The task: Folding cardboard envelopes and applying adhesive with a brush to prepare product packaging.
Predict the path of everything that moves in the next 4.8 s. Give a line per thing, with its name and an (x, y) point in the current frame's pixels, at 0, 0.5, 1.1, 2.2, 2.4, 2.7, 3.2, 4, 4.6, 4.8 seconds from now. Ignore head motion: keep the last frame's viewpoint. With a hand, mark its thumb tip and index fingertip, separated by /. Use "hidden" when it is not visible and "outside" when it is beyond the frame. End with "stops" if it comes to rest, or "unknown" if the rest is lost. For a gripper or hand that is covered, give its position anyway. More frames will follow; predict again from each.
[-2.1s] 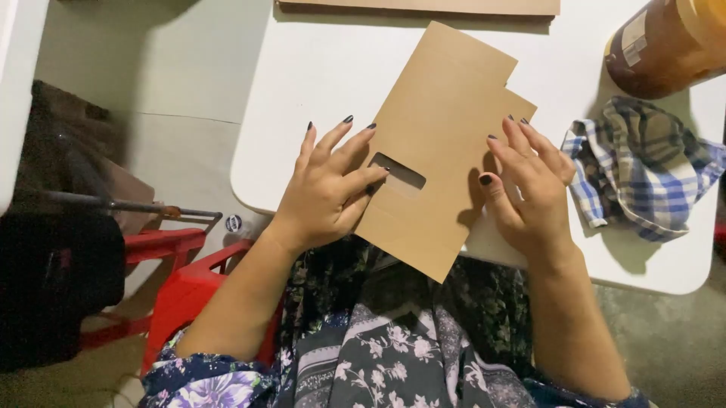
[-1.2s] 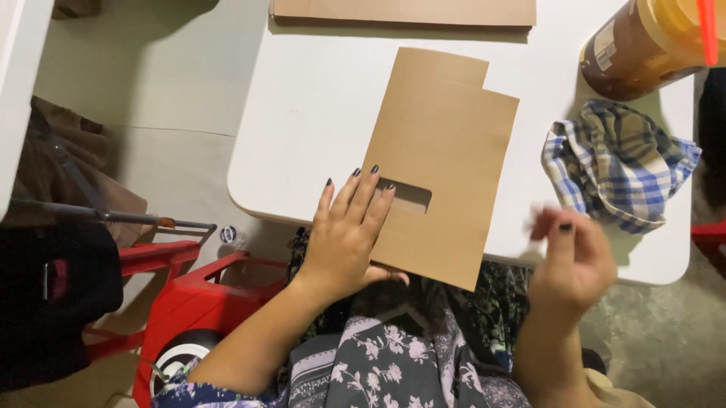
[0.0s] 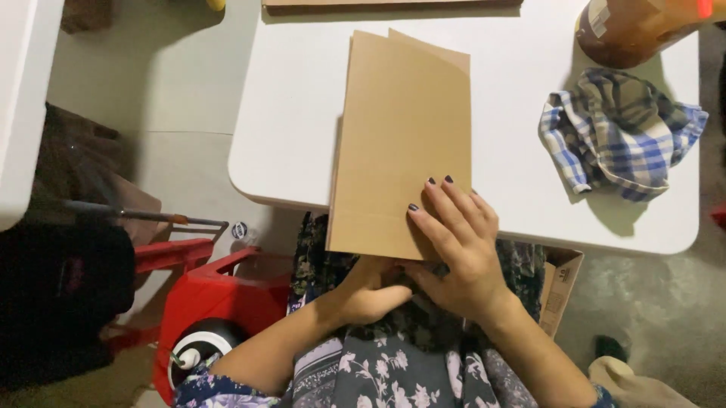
brown cardboard envelope with window: (403, 145) (444, 131) (462, 154) (442, 191) (434, 225) (431, 231) (434, 234) (441, 234) (477, 251) (469, 248)
left hand: (409, 269)/(411, 243) (375, 230)/(388, 217) (427, 198)/(440, 176) (518, 230)/(513, 238) (522, 234)/(508, 250) (515, 229)/(489, 250) (532, 256)/(494, 251) (514, 237)/(492, 243) (469, 217)/(454, 228) (469, 217)/(455, 232)
right hand: (405, 258)/(414, 211) (433, 229)/(434, 202) (491, 250)/(473, 241) (542, 261)/(566, 259) (560, 269)/(556, 255) (545, 261)/(538, 254) (541, 268)/(536, 257) (555, 264)/(537, 253) (600, 274)/(587, 264) (588, 273)/(579, 257)

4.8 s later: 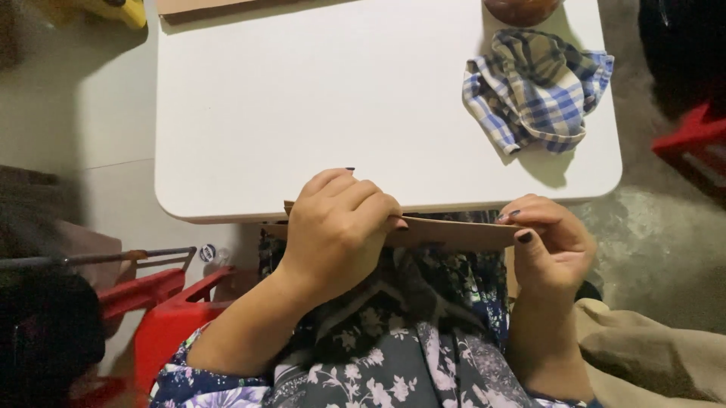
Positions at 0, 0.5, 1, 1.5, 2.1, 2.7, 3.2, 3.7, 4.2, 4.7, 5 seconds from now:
brown cardboard envelope with window: (408, 231) (421, 234) (421, 237) (415, 244) (433, 256) (433, 252) stops
left hand: (398, 201)/(388, 220) (347, 228)/(344, 206) (342, 224)/(343, 218) (345, 228)/(351, 224) (374, 260)/(366, 239) (371, 253)/(374, 240) (367, 247)/(380, 242) (373, 246)/(385, 246) stops
right hand: (523, 232)/(514, 218) (543, 239)/(538, 229) (528, 227)/(530, 220) (485, 238)/(482, 226) (404, 245)/(400, 246) (395, 242)/(392, 243) (389, 240)/(380, 238) (397, 238)/(394, 244) (385, 237)/(385, 237) (380, 232)/(373, 233) (381, 231)/(379, 232)

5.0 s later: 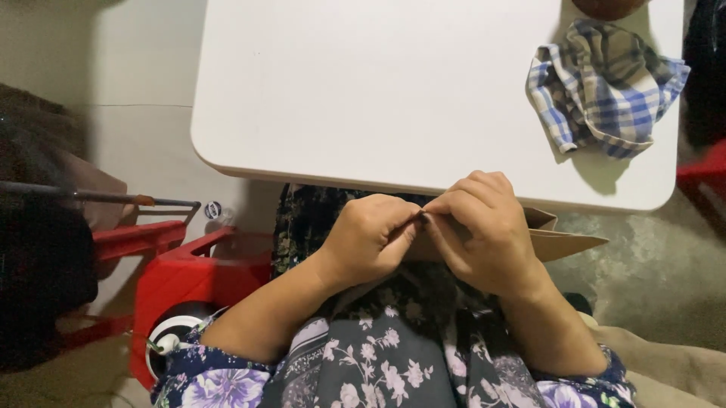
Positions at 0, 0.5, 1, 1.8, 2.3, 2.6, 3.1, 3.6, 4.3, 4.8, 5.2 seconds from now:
brown cardboard envelope with window: (482, 240) (414, 197) (399, 124) (394, 118) (396, 120) (397, 98) (399, 91) (398, 90) (400, 90) (408, 103) (391, 208)
blue and white checked cloth: (605, 90) (605, 90) (605, 90) (512, 98) (513, 73) (503, 137) (519, 28) (519, 121) (580, 105) (599, 116) (599, 116)
left hand: (415, 225)/(423, 223) (349, 139)/(354, 140) (454, 140)/(438, 83) (420, 121)/(436, 73) (431, 118)/(435, 72) (435, 89)/(438, 45) (437, 88)/(439, 42) (437, 85)/(440, 39) (436, 89)/(435, 75) (448, 203)/(464, 183) (266, 251)/(260, 253)
right hand: (428, 211)/(426, 212) (505, 212)/(500, 203) (501, 136)/(501, 136) (460, 121)/(461, 119) (467, 92)/(471, 98) (452, 180)/(463, 181) (477, 43)/(478, 49) (470, 147)/(474, 162) (554, 149)/(553, 138) (516, 189)/(525, 168) (553, 189)/(552, 188)

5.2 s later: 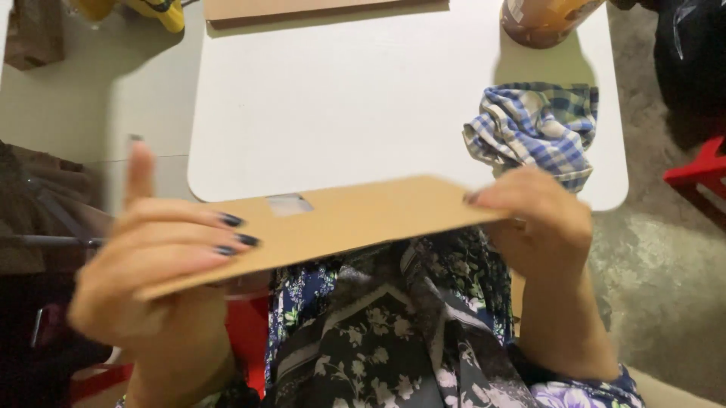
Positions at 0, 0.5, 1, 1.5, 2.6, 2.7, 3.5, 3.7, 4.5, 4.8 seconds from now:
brown cardboard envelope with window: (335, 224) (357, 187) (352, 177) (356, 179) (356, 174) (354, 174) (363, 174) (384, 173) (388, 163) (387, 162)
blue and white checked cloth: (533, 130) (533, 130) (533, 130) (533, 130) (430, 69) (431, 69) (518, 151) (535, 156) stops
left hand: (217, 261)/(220, 267) (398, 182)/(375, 124) (405, 188)/(394, 127) (400, 191)/(393, 126) (401, 193)/(383, 106) (401, 192)/(378, 101) (405, 201)/(384, 115) (412, 182)/(407, 102) (338, 129)/(338, 97) (337, 197)/(341, 158)
right hand: (489, 198)/(482, 197) (437, 221)/(433, 241) (423, 220)/(420, 199) (408, 130)/(406, 106) (413, 75)/(397, 72) (413, 74)/(397, 70) (535, 160)/(526, 144) (414, 184)/(408, 142) (398, 181)/(399, 141) (397, 183)/(400, 142)

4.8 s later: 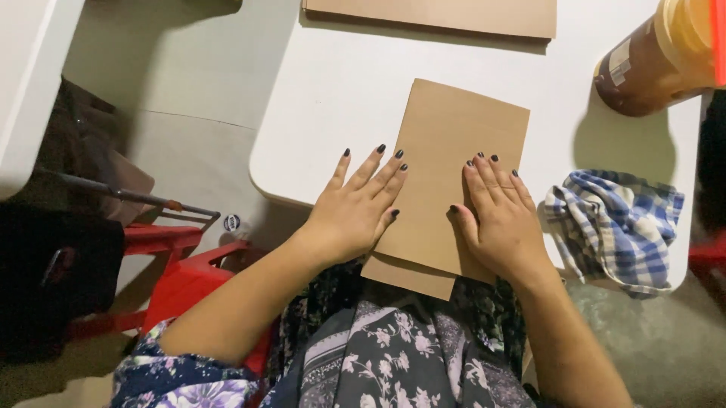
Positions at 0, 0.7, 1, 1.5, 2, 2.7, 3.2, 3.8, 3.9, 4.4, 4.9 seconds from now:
brown cardboard envelope with window: (451, 186) (466, 165) (466, 173) (466, 165) (469, 164) (466, 159) (468, 159) (511, 162) (511, 162) (461, 162) (457, 165)
blue and white checked cloth: (615, 229) (615, 229) (615, 229) (615, 229) (592, 222) (331, 136) (333, 63) (540, 165) (588, 177) (644, 182) (548, 130)
left hand: (394, 209)/(406, 171) (401, 197)/(376, 115) (402, 209)/(378, 123) (404, 210)/(385, 135) (464, 258)/(453, 162) (352, 168)/(352, 127) (360, 76)/(346, 55) (517, 256)/(494, 173) (543, 173)/(568, 161) (457, 263)/(491, 194) (468, 261)/(486, 193)
right hand: (456, 209)/(468, 168) (416, 179)/(405, 148) (428, 100)/(424, 76) (496, 129)/(509, 74) (617, 233)/(625, 223) (462, 221)/(470, 184) (460, 222)/(467, 183) (491, 240)/(553, 188) (532, 216)/(571, 186) (604, 199)/(616, 181) (518, 152)/(513, 149)

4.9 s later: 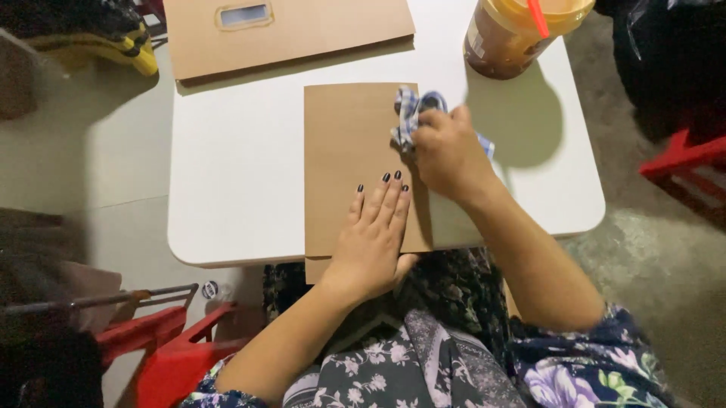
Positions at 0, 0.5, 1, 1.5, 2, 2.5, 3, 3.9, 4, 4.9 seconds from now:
brown cardboard envelope with window: (365, 179) (362, 179) (347, 232) (371, 141) (371, 172) (369, 169) (368, 170) (367, 173) (369, 173) (366, 201)
blue and white checked cloth: (431, 122) (441, 139) (546, 156) (546, 156) (545, 136) (463, 166) (452, 116) (547, 163) stops
left hand: (413, 262)/(405, 194) (419, 253)/(406, 190) (391, 304)/(412, 289) (384, 223)/(357, 161) (401, 222)/(385, 171) (401, 222)/(387, 171) (402, 218)/(385, 167) (427, 300)/(429, 256) (439, 334)/(438, 314) (409, 291)/(410, 307)
right hand: (422, 147)/(417, 145) (435, 162)/(429, 165) (441, 190)/(443, 157) (432, 201)/(429, 163) (517, 173)/(522, 148) (425, 188)/(424, 184) (419, 125)/(425, 123) (460, 251)/(459, 266) (449, 249)/(447, 277) (399, 285)/(400, 301)

